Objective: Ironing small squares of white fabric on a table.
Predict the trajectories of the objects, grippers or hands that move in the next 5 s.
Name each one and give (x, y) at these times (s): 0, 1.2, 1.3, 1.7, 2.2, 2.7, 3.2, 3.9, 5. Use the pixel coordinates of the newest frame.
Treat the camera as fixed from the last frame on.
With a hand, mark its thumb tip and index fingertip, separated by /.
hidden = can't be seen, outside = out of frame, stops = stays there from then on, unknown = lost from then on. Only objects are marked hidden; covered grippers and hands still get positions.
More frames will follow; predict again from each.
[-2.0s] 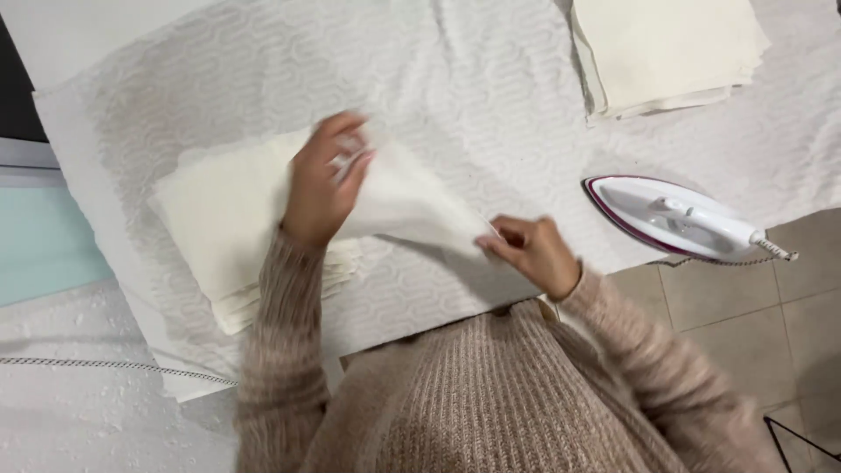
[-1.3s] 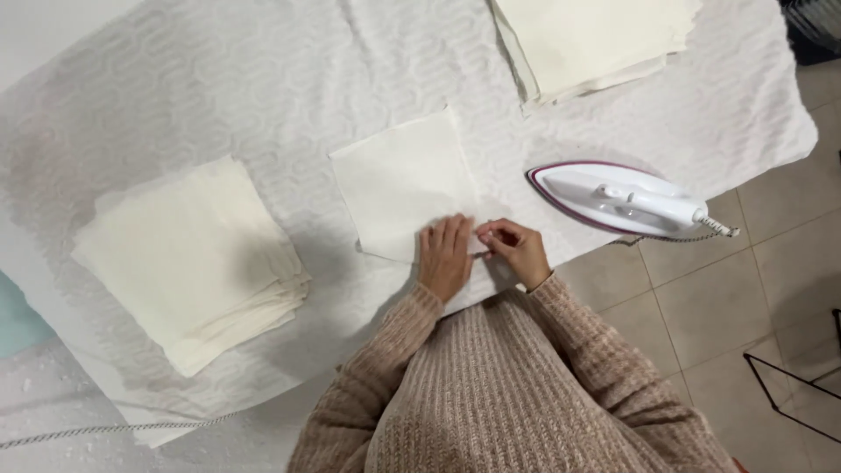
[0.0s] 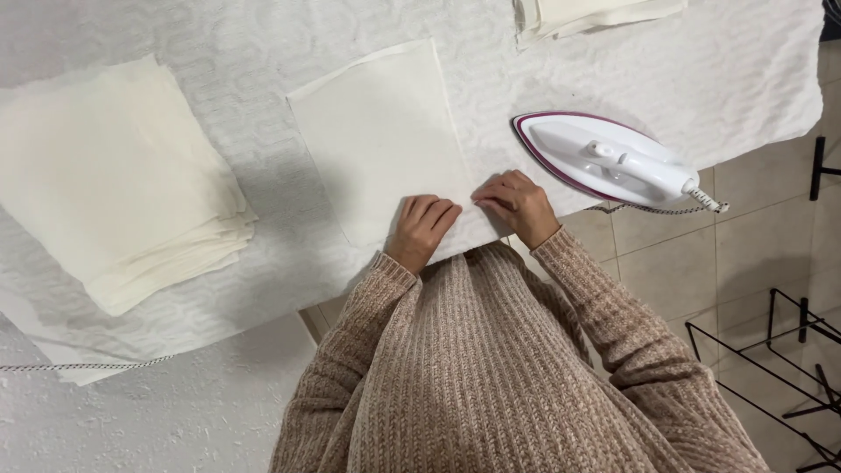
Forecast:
white and purple iron: (605, 160) (590, 155) (588, 161) (552, 205) (535, 201) (558, 199) (541, 198) (529, 197) (509, 201)
left hand: (452, 207)/(457, 204) (448, 206)/(462, 201) (443, 215)/(463, 200) (444, 203)/(458, 198) (423, 208)/(422, 203) (442, 200)/(434, 201) (440, 196)/(434, 201) (421, 208)/(414, 203) (374, 232)/(369, 224)
right hand: (479, 201)/(479, 197) (579, 165)/(605, 141) (577, 176)/(602, 150) (537, 228)/(560, 210) (517, 227)/(541, 209) (541, 225)/(564, 207) (523, 226)/(546, 208) (511, 225)/(533, 207) (489, 230)/(515, 214)

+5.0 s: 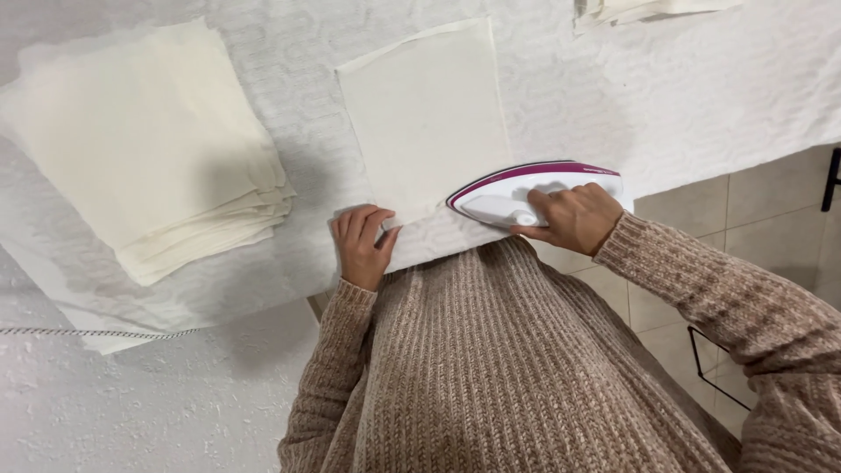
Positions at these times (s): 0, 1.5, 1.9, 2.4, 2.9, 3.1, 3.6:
white and purple iron: (536, 197) (486, 204) (527, 199) (591, 187) (550, 198) (511, 194) (493, 198)
left hand: (397, 220)/(393, 212) (394, 218)/(386, 218) (389, 219)/(374, 208) (375, 221)/(357, 210) (383, 215)/(367, 202) (391, 211)/(377, 203) (402, 231)/(392, 217)
right hand: (514, 225)/(543, 211) (467, 235)/(489, 217) (505, 224)/(527, 206) (571, 213)/(591, 190) (526, 225)/(550, 203) (486, 224)/(512, 206) (471, 226)/(493, 202)

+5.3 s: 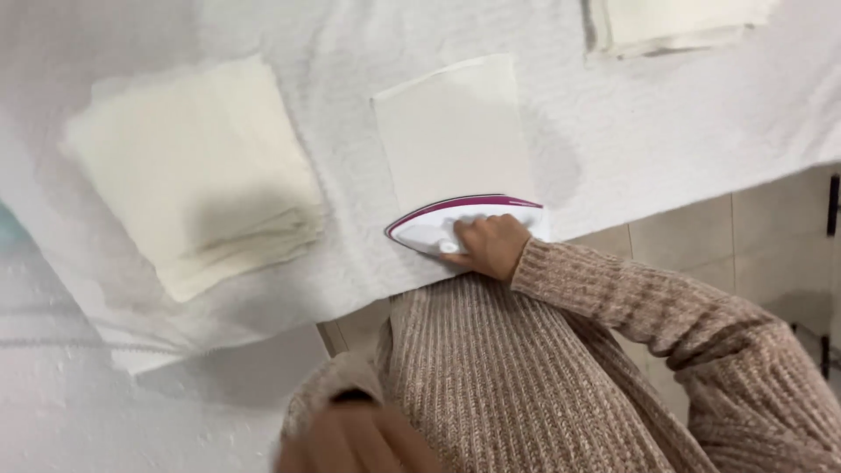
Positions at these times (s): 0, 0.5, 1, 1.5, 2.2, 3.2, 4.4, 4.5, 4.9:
white and purple iron: (467, 226) (587, 204) (761, 167) stops
white fabric square: (452, 145) (452, 145) (443, 129) outside outside stops
white fabric square: (195, 168) (195, 168) (195, 168) (195, 168) (195, 168) (211, 134) (521, 102) (518, 111) (528, 116)
left hand: (356, 395)/(358, 405) (403, 29)/(411, 30) (445, 90)/(445, 69) outside (520, 58)/(534, 40) (264, 180)/(265, 171) (443, 72)/(455, 75) (435, 76)/(445, 73) (468, 156)/(430, 130)
right hand: (445, 254)/(466, 228) (566, 213)/(591, 193) (515, 150)/(545, 108) (663, 10)/outside (602, 53)/(595, 23) (285, 170)/(282, 166) (494, 226)/(493, 220) (479, 224)/(478, 219) (595, 168)/(620, 156)

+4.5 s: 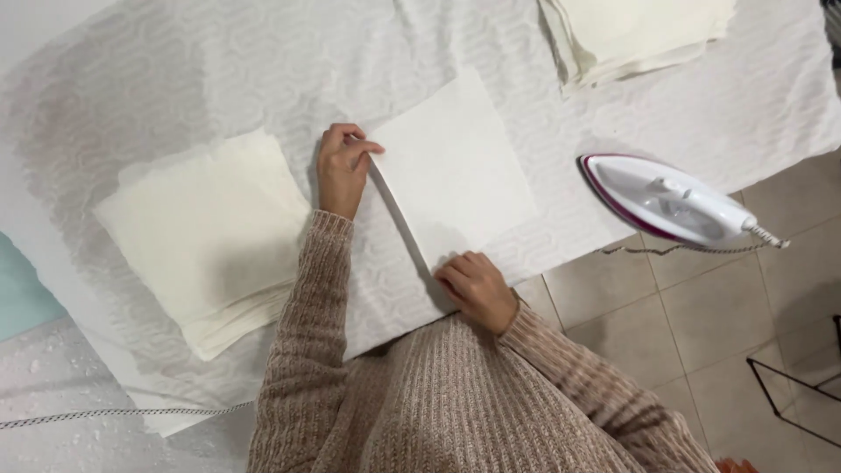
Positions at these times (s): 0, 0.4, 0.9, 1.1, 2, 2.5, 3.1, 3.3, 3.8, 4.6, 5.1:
white and purple iron: (664, 201) (664, 201) (664, 201) (664, 201) (709, 174) (494, 166) (507, 140) (512, 137) (440, 152) (519, 132) (553, 140)
white fabric square: (453, 168) (466, 168) (485, 158) (489, 162) (538, 172) (508, 92) stops
left hand: (369, 150)/(377, 147) (417, 215)/(375, 198) (465, 234)/(452, 242) (463, 235)/(450, 239) (444, 167)/(437, 154) (411, 156)/(409, 129) (394, 157)/(376, 133) (385, 160)/(366, 135) (374, 163)/(355, 136) (441, 156)/(428, 121) (434, 148)/(408, 113)
right hand: (440, 277)/(438, 273) (546, 198)/(567, 183) (552, 192)/(562, 189) (558, 196)/(569, 196) (704, 174)/(709, 190) (485, 175)/(509, 171) (493, 146)/(510, 162) (499, 140)/(513, 158) (436, 164)/(454, 172) (510, 142)/(525, 163) (538, 148)/(550, 168)

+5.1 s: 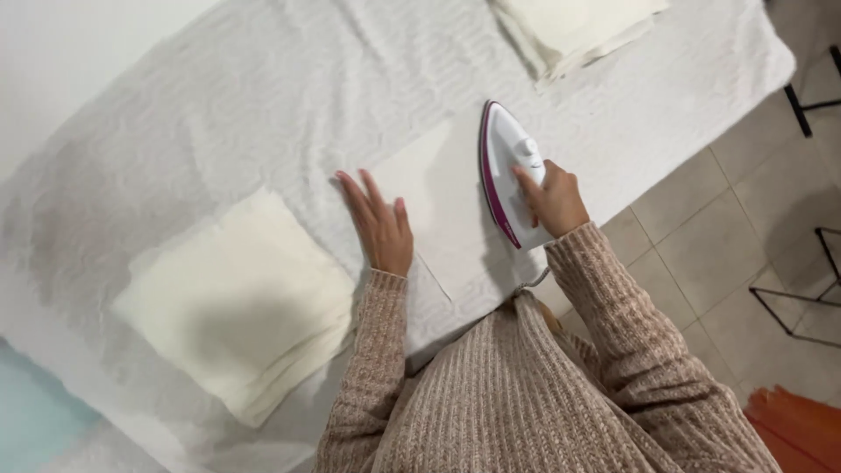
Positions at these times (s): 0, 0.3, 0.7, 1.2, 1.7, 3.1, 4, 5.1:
white and purple iron: (515, 175) (448, 228) (449, 256) (516, 224) (533, 230) (631, 166) (692, 166) (657, 225)
white fabric square: (453, 204) (453, 204) (453, 204) (453, 204) (453, 204) (453, 204) (588, 259) (612, 289)
left hand: (400, 193)/(365, 166) (376, 215)/(331, 197) (391, 242)/(362, 222) (395, 243)/(366, 219) (477, 246)/(458, 216) (466, 303)/(462, 297) (568, 244)/(569, 237) (560, 247)/(562, 245)
right hand: (504, 174)/(522, 187) (443, 245)/(471, 226) (441, 267)/(466, 260) (513, 226)/(529, 238) (523, 228)/(541, 240) (636, 167)/(659, 147) (578, 231)/(582, 227) (668, 242)/(683, 212)

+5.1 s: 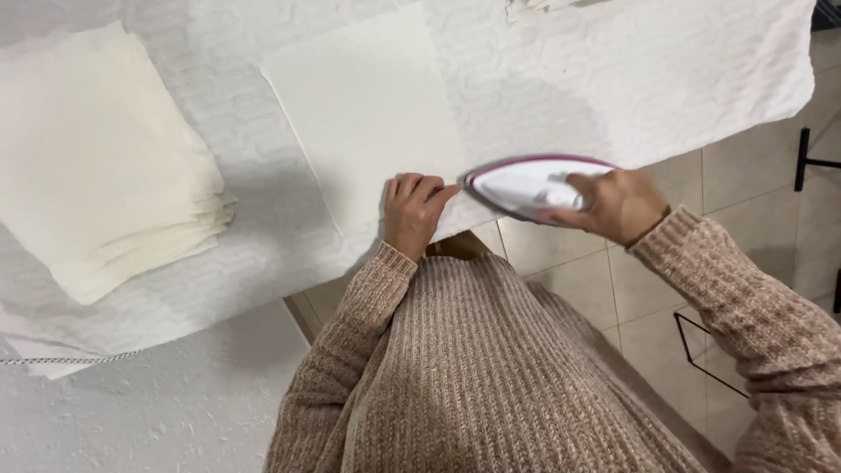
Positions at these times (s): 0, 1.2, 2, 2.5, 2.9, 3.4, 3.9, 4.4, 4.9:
white and purple iron: (545, 189) (512, 191) (507, 189) (487, 193) (454, 200) (437, 210) (478, 210) (544, 195) (557, 187)
left hand: (450, 190)/(453, 189) (405, 197)/(397, 201) (356, 211)/(350, 212) (359, 218)/(348, 219) (363, 218)/(354, 221) (334, 222)/(330, 212) (383, 250)/(377, 226) (386, 249)/(382, 221) (386, 248)/(375, 218)
right hand: (549, 208)/(573, 184) (495, 221)/(525, 202) (491, 220)/(519, 200) (468, 225)/(499, 207) (440, 234)/(471, 215) (421, 243)/(449, 223) (458, 237)/(489, 221) (527, 221)/(554, 202) (542, 213)/(570, 195)

